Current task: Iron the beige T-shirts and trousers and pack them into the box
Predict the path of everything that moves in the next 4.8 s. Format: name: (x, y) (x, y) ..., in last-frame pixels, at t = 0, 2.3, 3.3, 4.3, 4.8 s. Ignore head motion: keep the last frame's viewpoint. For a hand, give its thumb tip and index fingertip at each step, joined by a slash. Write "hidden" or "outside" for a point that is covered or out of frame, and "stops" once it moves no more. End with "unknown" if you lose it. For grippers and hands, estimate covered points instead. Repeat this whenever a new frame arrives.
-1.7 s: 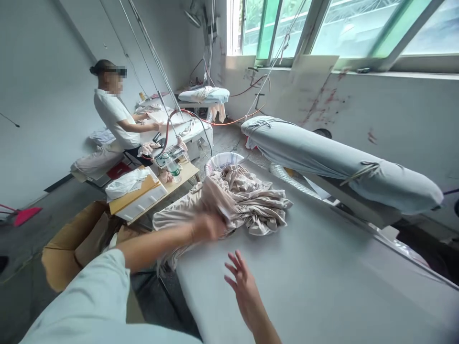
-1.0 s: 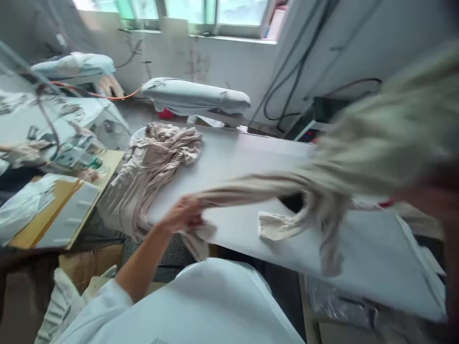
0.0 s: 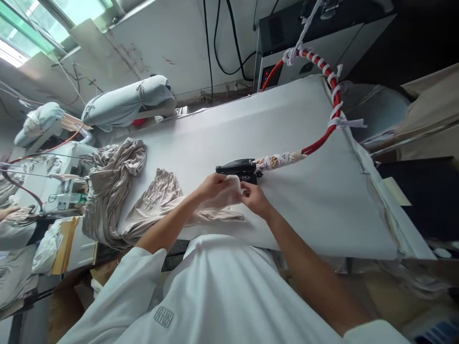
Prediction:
black steam iron: (239, 170) (239, 170) hidden (261, 203) (282, 183)
beige long-sleeved T-shirt: (169, 201) (128, 179) (142, 210) (146, 204) (136, 249)
left hand: (235, 180)/(221, 188) (134, 199)/(135, 189) (185, 194)/(184, 188) (173, 171)/(173, 172) (104, 219)/(102, 221)

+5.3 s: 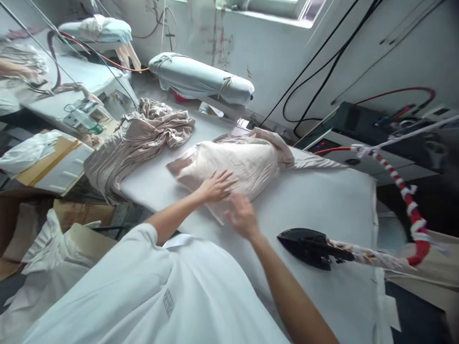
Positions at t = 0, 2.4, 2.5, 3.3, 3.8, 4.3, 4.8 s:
black steam iron: (308, 247) (308, 247) (308, 247) (299, 243) (243, 234) (175, 193) (207, 147)
beige long-sleeved T-shirt: (233, 167) (299, 96) (290, 109) (236, 183) (236, 183) (239, 179) (231, 176)
left hand: (229, 192)/(236, 180) (188, 75)/(186, 76) (185, 91)/(184, 90) (222, 213)/(227, 200) (184, 205)/(178, 194) (212, 149)/(213, 149) (201, 132)/(204, 129)
right hand: (223, 219)/(225, 207) (446, 156)/(445, 149) (416, 169)/(412, 158) (295, 245)/(302, 240) (235, 227)/(241, 226) (156, 200)/(160, 201) (200, 143)/(205, 146)

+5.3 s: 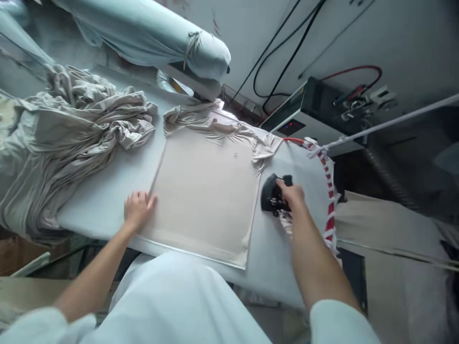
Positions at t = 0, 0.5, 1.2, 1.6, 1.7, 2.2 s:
black steam iron: (276, 194) (297, 201) (297, 201) (297, 201) (297, 201) (294, 198)
beige long-sleeved T-shirt: (208, 186) (208, 189) (206, 237) (218, 234) (221, 237) (223, 235)
left hand: (153, 196)/(146, 199) (138, 212)/(137, 201) (158, 267)/(166, 253) (226, 198)/(220, 207) (237, 198)/(229, 199) (244, 195)/(233, 189)
right hand: (276, 179)/(280, 188) (243, 228)/(242, 218) (193, 272)/(194, 251) (283, 223)/(286, 229) (269, 221)/(271, 223) (280, 188)/(283, 190)

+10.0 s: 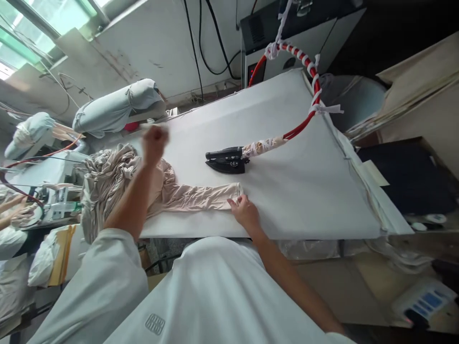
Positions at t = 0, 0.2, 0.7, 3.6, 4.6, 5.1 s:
beige long-sleeved T-shirt: (176, 194) (169, 193) (130, 155) (174, 154) (153, 178) (146, 218)
left hand: (164, 135)/(162, 137) (204, 155)/(201, 158) (138, 196)/(141, 184) unknown
right hand: (232, 200)/(237, 200) (233, 200)/(237, 202) (95, 48)/(116, 53) (196, 192)/(194, 181) (176, 178)/(176, 170) unknown

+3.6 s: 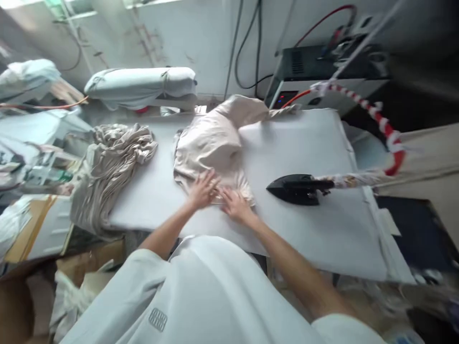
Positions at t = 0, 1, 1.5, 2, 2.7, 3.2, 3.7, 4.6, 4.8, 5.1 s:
black steam iron: (296, 189) (296, 189) (296, 189) (296, 189) (296, 189) (296, 189) (296, 189) (286, 198) (268, 166) (239, 224)
beige long-sleeved T-shirt: (214, 153) (185, 172) (190, 218) outside (186, 177) (211, 165) outside (204, 176) stops
right hand: (224, 198)/(222, 185) (210, 178)/(209, 169) unknown

